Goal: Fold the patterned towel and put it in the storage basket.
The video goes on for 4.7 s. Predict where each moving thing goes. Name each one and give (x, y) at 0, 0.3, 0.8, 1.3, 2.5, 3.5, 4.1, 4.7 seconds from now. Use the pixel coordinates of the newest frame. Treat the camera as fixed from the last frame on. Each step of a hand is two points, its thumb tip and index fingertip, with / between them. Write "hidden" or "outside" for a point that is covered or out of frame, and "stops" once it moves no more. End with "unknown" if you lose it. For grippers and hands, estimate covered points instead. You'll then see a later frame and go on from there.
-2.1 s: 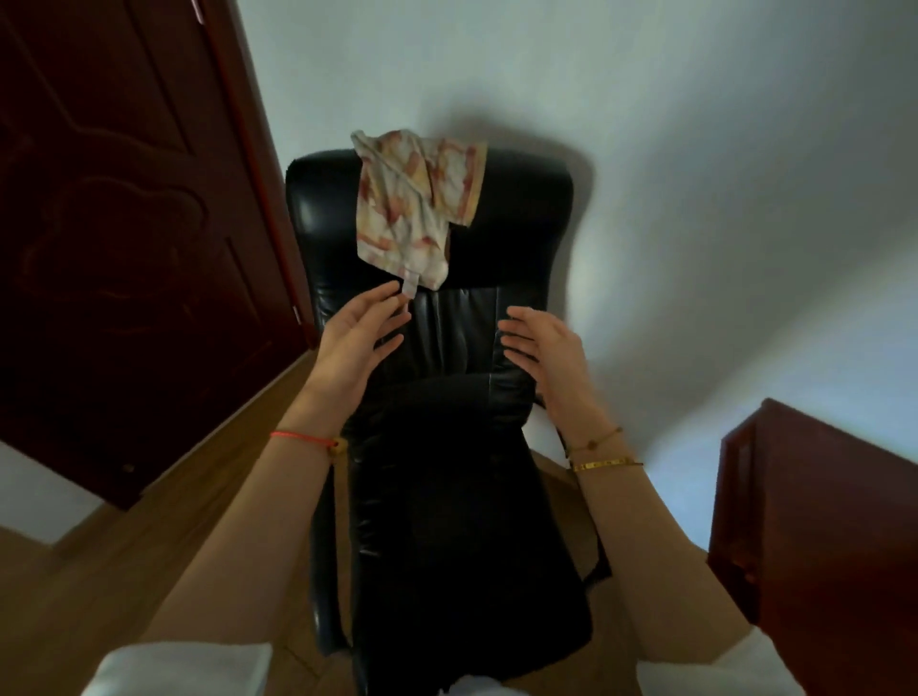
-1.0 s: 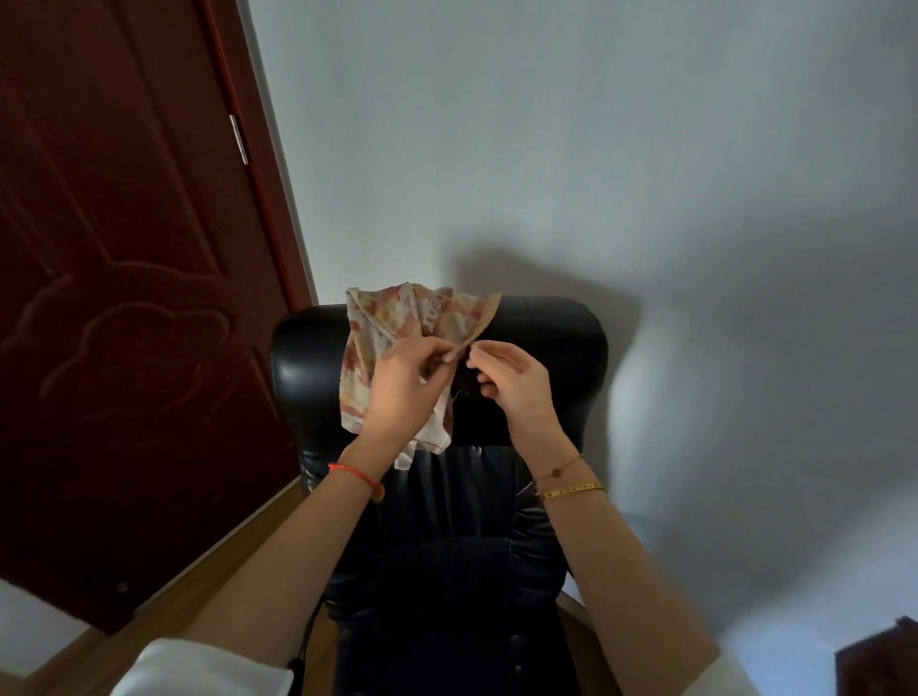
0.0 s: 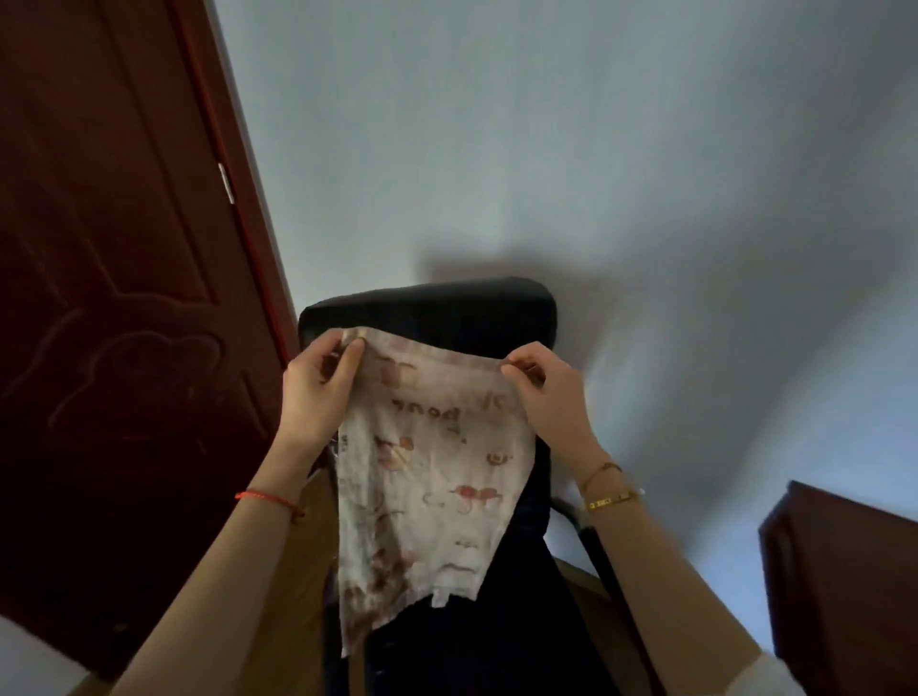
patterned towel: (426, 466) (496, 559) outside hidden outside outside outside hidden
left hand: (357, 340)/(365, 354) (421, 402)/(436, 406) (875, 576)/(899, 578) unknown
right hand: (509, 366)/(505, 368) (644, 475)/(624, 464) unknown

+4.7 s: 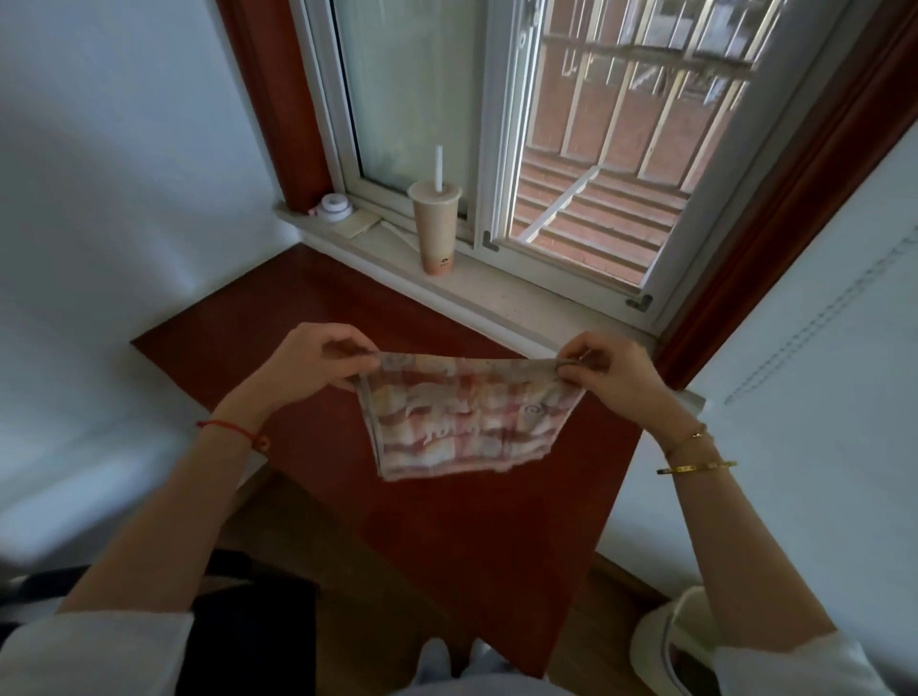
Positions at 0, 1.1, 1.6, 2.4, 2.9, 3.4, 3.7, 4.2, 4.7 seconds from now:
patterned towel: (465, 413) (471, 496) (462, 501) (465, 439) (465, 419) (473, 485) (473, 508) (473, 520) (476, 526)
left hand: (376, 365)/(378, 357) (392, 531)/(397, 524) (399, 516)/(380, 501) (426, 407)/(422, 397) (443, 389)/(447, 372) (448, 433)/(452, 426) (448, 516)/(454, 510) (448, 494)/(445, 473) (456, 501)/(449, 484)
right hand: (561, 371)/(561, 365) (536, 539)/(535, 537) (446, 451)/(442, 448) (468, 385)/(468, 379) (508, 390)/(509, 376) (502, 426)/(502, 419) (512, 507)/(501, 493) (510, 484)/(508, 469) (505, 508)/(514, 490)

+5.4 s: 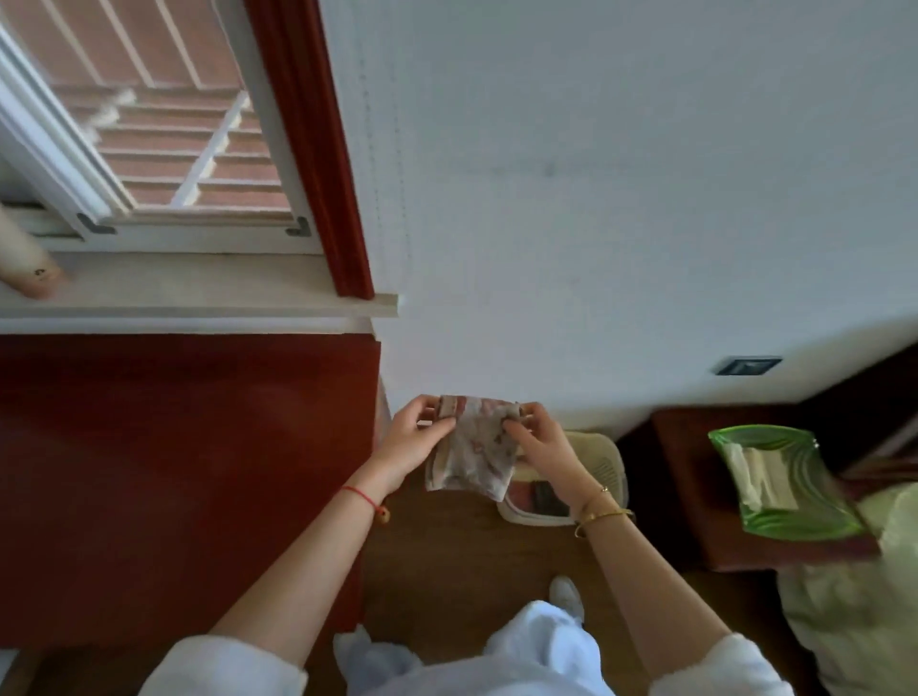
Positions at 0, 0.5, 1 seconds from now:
patterned towel: (473, 448) (623, 439) (560, 479)
left hand: (454, 420)/(451, 411) (606, 415)/(598, 411) (549, 468)/(554, 468)
right hand: (507, 422)/(511, 423) (640, 426)/(644, 420) (564, 463)/(565, 463)

